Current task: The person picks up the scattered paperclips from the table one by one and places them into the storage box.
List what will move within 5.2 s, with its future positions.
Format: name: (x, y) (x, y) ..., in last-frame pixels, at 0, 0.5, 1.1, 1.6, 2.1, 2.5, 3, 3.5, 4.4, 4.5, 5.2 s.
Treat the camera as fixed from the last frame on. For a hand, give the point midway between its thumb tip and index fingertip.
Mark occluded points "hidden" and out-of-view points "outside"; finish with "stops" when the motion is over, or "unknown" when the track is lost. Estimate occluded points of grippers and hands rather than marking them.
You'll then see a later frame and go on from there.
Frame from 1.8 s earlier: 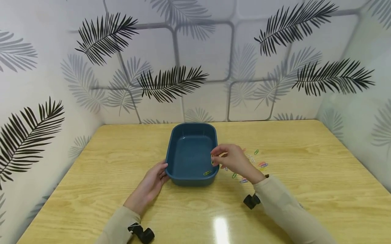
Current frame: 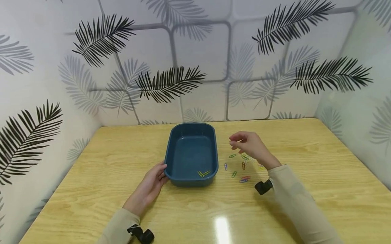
green paperclip: (245, 157) (245, 157) (245, 157) (244, 156) (244, 156) (244, 156) (245, 151) (242, 151) (238, 149) (236, 149) (229, 150)
right hand: (228, 140) (237, 141) (241, 153) (243, 153) (240, 155) (242, 152) (242, 149) (240, 148) (235, 145) (233, 145) (227, 145)

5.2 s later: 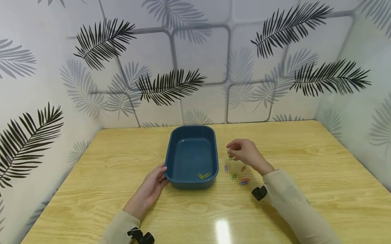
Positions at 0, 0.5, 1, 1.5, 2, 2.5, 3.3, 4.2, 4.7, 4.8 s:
green paperclip: (229, 152) (224, 154) (219, 155) (214, 159) (213, 159) (213, 160) (212, 162) (203, 177) stops
right hand: (227, 147) (223, 149) (218, 152) (214, 153) (212, 154) (211, 156) (210, 156) (209, 158) (211, 156) (212, 155)

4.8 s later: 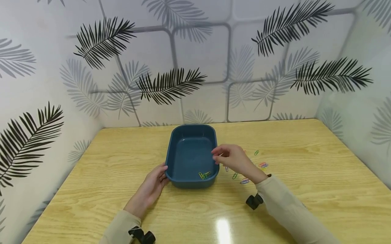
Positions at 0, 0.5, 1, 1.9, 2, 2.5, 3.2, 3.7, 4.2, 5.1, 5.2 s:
red paperclip: (261, 164) (261, 164) (261, 164) (261, 164) (260, 164) (258, 164) (258, 158) (256, 158) (251, 157) (239, 158) (237, 158)
right hand: (213, 154) (224, 145) (242, 148) (256, 161) (256, 162) (257, 161) (254, 155) (253, 153) (248, 152) (235, 153) (234, 153)

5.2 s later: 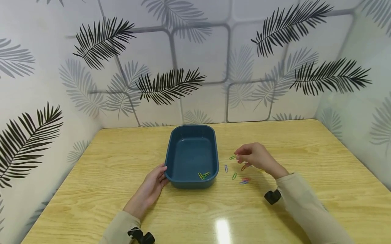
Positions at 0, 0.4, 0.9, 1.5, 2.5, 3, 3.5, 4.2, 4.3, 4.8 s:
red paperclip: (236, 158) (228, 157) (218, 155) (213, 158) (212, 160) (203, 177) stops
right hand: (234, 153) (226, 153) (216, 150) (212, 153) (212, 154) (216, 151) (224, 145) (234, 149) (235, 149) (239, 158)

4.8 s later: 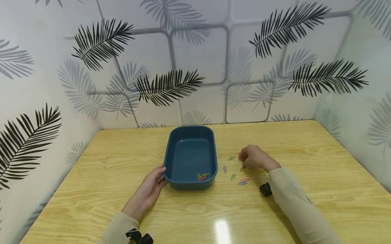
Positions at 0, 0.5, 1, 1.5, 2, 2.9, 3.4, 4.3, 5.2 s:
white paperclip: (244, 163) (244, 163) (242, 160) (242, 160) (238, 160) (212, 149) (201, 155) (202, 157) (197, 170)
right hand: (238, 159) (239, 159) (240, 156) (240, 155) (235, 153) (210, 144) (202, 150) stops

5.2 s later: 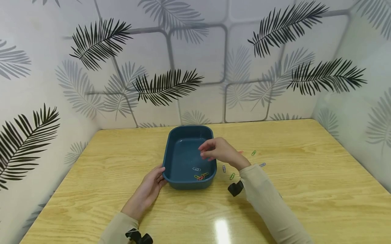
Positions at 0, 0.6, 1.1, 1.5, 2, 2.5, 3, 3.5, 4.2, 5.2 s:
yellow paperclip: hidden hidden (240, 157) (240, 157) (240, 157) (239, 156) (237, 154) (237, 149) (235, 144) (233, 141)
right hand: (201, 151) (204, 148) (219, 136) (230, 136) (235, 147) (237, 154) (236, 151) (234, 146) (232, 141) (230, 140)

